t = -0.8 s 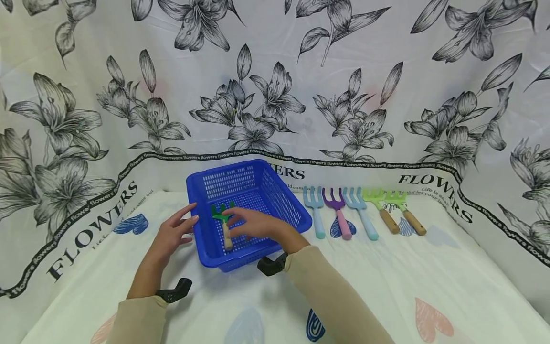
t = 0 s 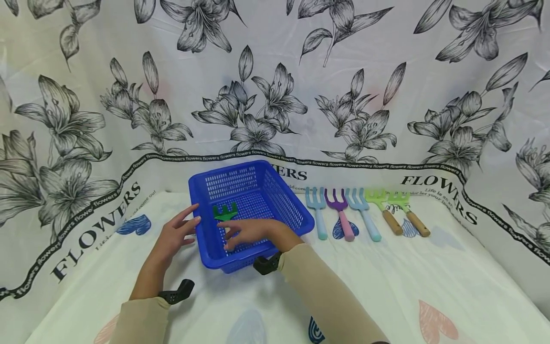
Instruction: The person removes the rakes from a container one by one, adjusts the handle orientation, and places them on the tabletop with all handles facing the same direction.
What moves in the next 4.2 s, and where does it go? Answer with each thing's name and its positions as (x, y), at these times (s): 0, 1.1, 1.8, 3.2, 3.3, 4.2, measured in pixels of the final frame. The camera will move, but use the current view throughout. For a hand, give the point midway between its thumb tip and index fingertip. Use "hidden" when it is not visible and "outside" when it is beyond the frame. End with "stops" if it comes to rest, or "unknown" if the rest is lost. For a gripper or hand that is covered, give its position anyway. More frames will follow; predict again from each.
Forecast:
dark green toy rake with pale wooden handle: (228, 226) (230, 226) (236, 218) (240, 212) (240, 212) (241, 199)
right hand: (213, 239) (219, 243) (223, 226) (231, 214) (234, 212) (242, 197)

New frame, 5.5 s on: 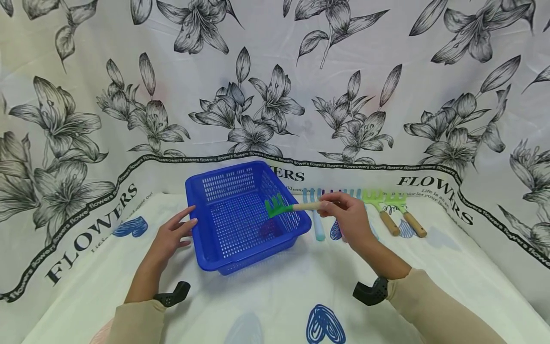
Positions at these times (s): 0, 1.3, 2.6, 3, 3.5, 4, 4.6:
dark green toy rake with pale wooden handle: (297, 207) (381, 208) (430, 206) (433, 211) (433, 217) (429, 219) (428, 218)
right hand: (316, 202) (396, 204) (447, 207) (445, 213) (450, 228) (446, 236) (448, 236)

